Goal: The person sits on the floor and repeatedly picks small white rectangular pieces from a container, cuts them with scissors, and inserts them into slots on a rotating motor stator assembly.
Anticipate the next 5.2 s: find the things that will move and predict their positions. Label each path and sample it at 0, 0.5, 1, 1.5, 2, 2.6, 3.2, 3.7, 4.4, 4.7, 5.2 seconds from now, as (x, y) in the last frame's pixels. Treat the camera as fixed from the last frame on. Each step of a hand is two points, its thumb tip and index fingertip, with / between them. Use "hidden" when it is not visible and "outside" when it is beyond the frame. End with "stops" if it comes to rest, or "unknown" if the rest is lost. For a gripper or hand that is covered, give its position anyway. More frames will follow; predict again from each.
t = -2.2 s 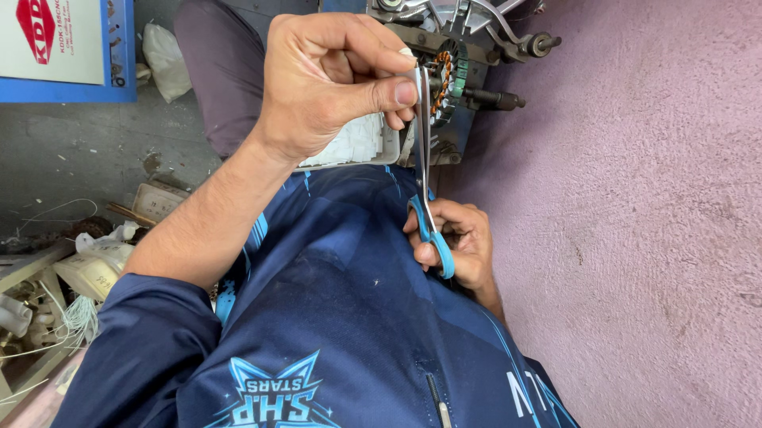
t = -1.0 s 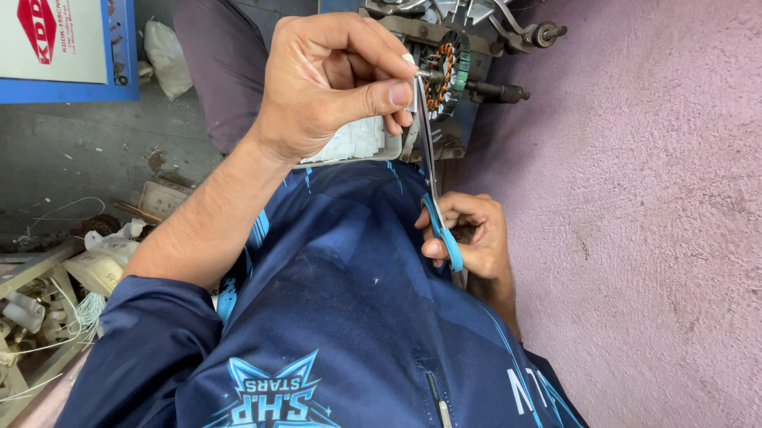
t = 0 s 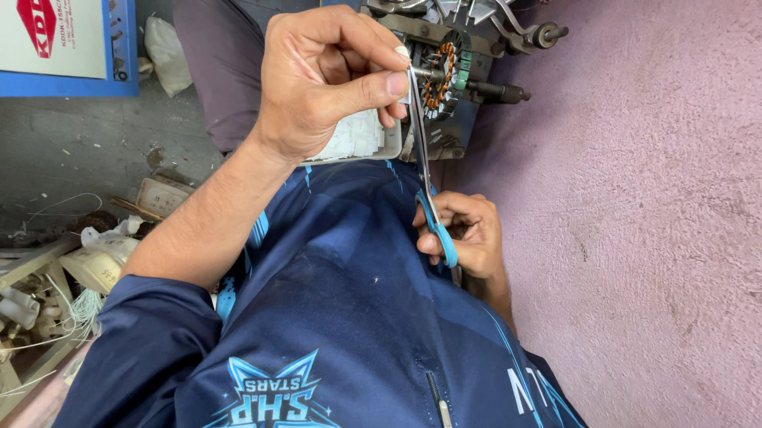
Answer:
blue-handled scissors: (426, 185) (396, 144) (350, 81) stops
small white insulation piece: (405, 86) (414, 87) (439, 119) (463, 125) (474, 140) (476, 124) (481, 72) (459, 60) (454, 62) (459, 58) hidden
left hand: (401, 79)/(396, 63) (410, 89)/(410, 64) (430, 120)/(433, 103) (456, 119)/(454, 111) (455, 138)/(463, 129) (471, 129)/(474, 115) (469, 95)/(474, 49) (449, 81)/(449, 49) (443, 59)/(445, 49) (445, 57)/(449, 47) (318, 126)/(323, 115)
right hand: (419, 238)/(420, 221) (419, 167)/(418, 152) (442, 133)/(456, 123) (462, 130)/(482, 125) (480, 137)/(483, 133) (476, 135)/(482, 127) (481, 79)/(493, 62) (466, 62)/(467, 52) (455, 69)/(460, 62) (462, 67)/(464, 57) (374, 136)/(368, 112)

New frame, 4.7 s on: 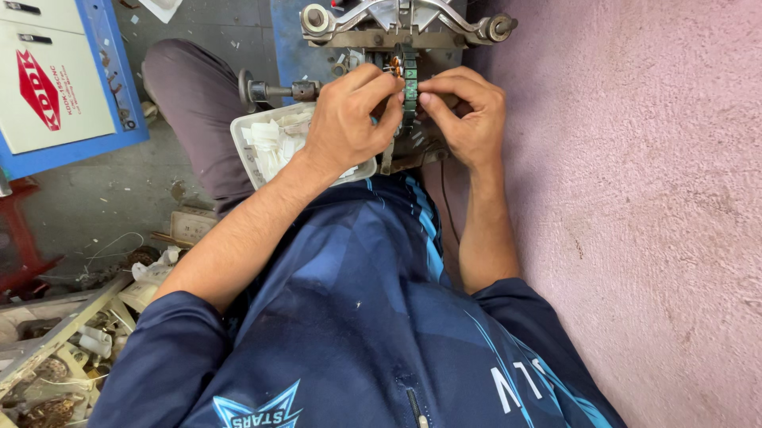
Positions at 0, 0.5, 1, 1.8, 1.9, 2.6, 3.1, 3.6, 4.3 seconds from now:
blue-handled scissors: (305, 125) (305, 125) (305, 125) (305, 125) (333, 130) (340, 115) (395, 168) (348, 229) (334, 242)
small white insulation piece: hidden hidden (302, 140) (304, 153) (279, 153) (244, 179) (204, 182) (206, 199) (209, 192)
left hand: (398, 94)/(398, 86) (300, 169)/(303, 157) (301, 150)/(298, 136) (294, 160)/(297, 143) (276, 155)/(278, 138) (242, 183)/(228, 163) (204, 192)/(186, 173) (203, 209)/(178, 181) (210, 196)/(184, 174)
right hand: (424, 93)/(423, 84) (350, 175)/(339, 154) (316, 166)/(313, 145) (320, 149)/(330, 143) (345, 148)/(343, 132) (350, 136)/(349, 126) (434, 195)/(434, 167) (369, 317)/(353, 254) (344, 313)/(341, 267)

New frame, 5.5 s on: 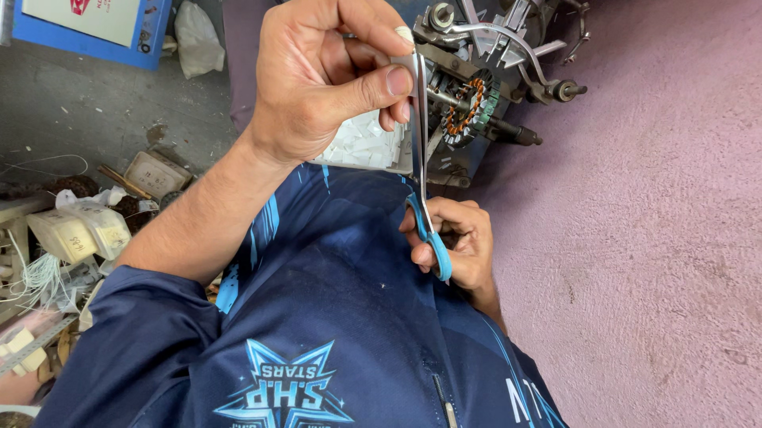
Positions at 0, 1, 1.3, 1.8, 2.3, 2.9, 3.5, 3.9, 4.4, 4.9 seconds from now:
blue-handled scissors: (421, 190) (424, 163) (418, 158) (421, 157) (429, 159) (410, 165) (403, 148) (399, 136) (394, 122) (394, 122)
small white insulation piece: (406, 74) (404, 45) (420, 39) (423, 37) (423, 41) (457, 101) (481, 128) (472, 138) (433, 183) (440, 179)
left hand: (401, 76)/(392, 56) (409, 44)/(406, 39) (419, 40)/(416, 28) (420, 38)/(417, 21) (424, 45)/(420, 31) (447, 98)/(443, 101) (479, 127)/(477, 122) (466, 139)/(466, 131) (427, 182)/(427, 186) (417, 182)/(420, 172)
right hand: (413, 253)/(406, 225) (400, 220)/(406, 191) (391, 210)/(400, 185) (397, 209)/(404, 186) (408, 208)/(416, 190) (414, 169)/(417, 159) (484, 134)/(491, 126) (474, 140)/(485, 138) (436, 179)/(445, 177) (427, 176)/(430, 175)

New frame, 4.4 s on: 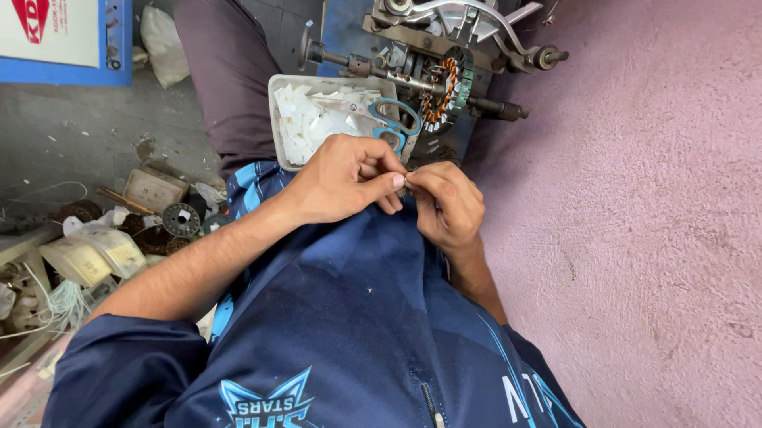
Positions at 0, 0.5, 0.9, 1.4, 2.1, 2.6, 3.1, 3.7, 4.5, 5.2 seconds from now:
small white insulation piece: (405, 178) (411, 173) (416, 169) (457, 152) (461, 124) (468, 83) (471, 80) (466, 85) (456, 74) (459, 77)
left hand: (399, 178)/(400, 181) (386, 181)/(388, 170) (407, 160)/(406, 155) (449, 156)/(454, 144) (450, 127)/(458, 115) (462, 85)/(467, 72) (467, 80)/(471, 70) (460, 91)/(472, 76) (445, 97)/(447, 74) (446, 100)/(447, 72)
right hand: (407, 173)/(414, 172) (401, 170)/(403, 169) (418, 173)/(427, 164) (456, 163)/(465, 153) (453, 131)/(466, 125) (468, 93)/(470, 86) (470, 89)/(472, 86) (462, 94)/(466, 81) (462, 75)/(466, 64) (460, 81)/(463, 71)

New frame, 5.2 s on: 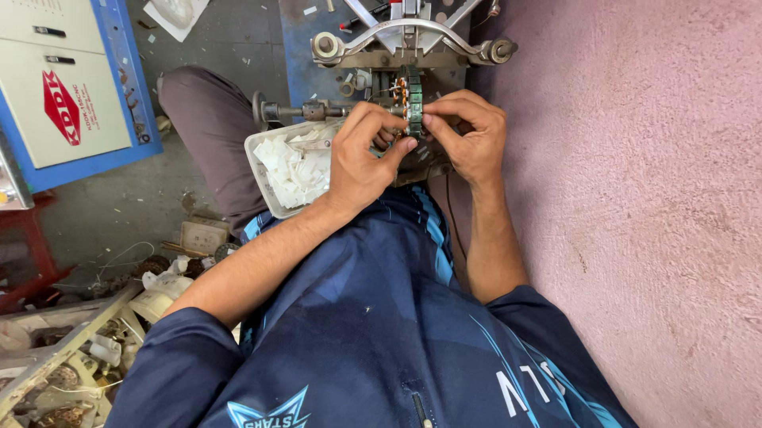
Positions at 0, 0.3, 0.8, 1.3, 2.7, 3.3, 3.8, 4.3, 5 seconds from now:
blue-handled scissors: (324, 143) (324, 143) (324, 143) (324, 143) (401, 206) (347, 204) (348, 203) (367, 196) (390, 180)
small white insulation piece: hidden hidden hidden (324, 172) (253, 158) (241, 145) (243, 141) (249, 149) (320, 160)
left hand: (413, 143)/(404, 118) (413, 148)/(408, 106) (317, 185)/(312, 177) (316, 165)/(317, 161) (253, 158)/(241, 143) (239, 148)/(230, 144) (242, 143)/(232, 139) (251, 150)/(243, 140) (307, 154)/(311, 147)
right hand: (427, 115)/(426, 107) (429, 119)/(428, 112) (351, 179)/(347, 162) (329, 170)/(327, 158) (432, 241)/(433, 202) (345, 259)/(352, 234) (346, 257)/(354, 233) (369, 243)/(373, 221) (406, 203)/(407, 193)

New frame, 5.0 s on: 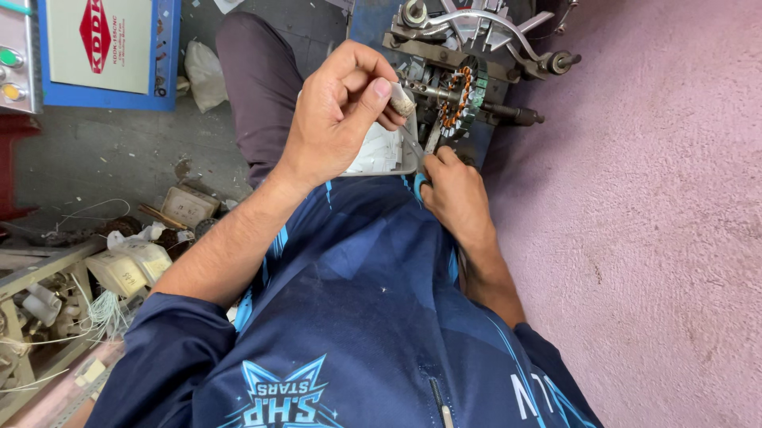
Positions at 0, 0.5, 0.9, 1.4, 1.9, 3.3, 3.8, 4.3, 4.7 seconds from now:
blue-handled scissors: (418, 155) (413, 137) (416, 139) hidden hidden (426, 200) stops
small white insulation piece: (394, 90) (396, 89) (424, 126) (424, 124) (405, 106) (397, 97) (392, 95) stops
left hand: (386, 79)/(387, 77) (388, 81)/(390, 78) (417, 115)/(419, 109) (425, 129)/(422, 115) (402, 113)/(402, 93) (392, 104)/(389, 79) (388, 99)/(383, 81) (388, 101)/(385, 75) (385, 100)/(383, 74)
right hand: (426, 182)/(429, 172) (410, 169)/(419, 159) (438, 140)/(444, 121) (429, 119)/(440, 118) (412, 129)/(424, 122) (420, 274)/(407, 232) (419, 272)/(407, 235) stops

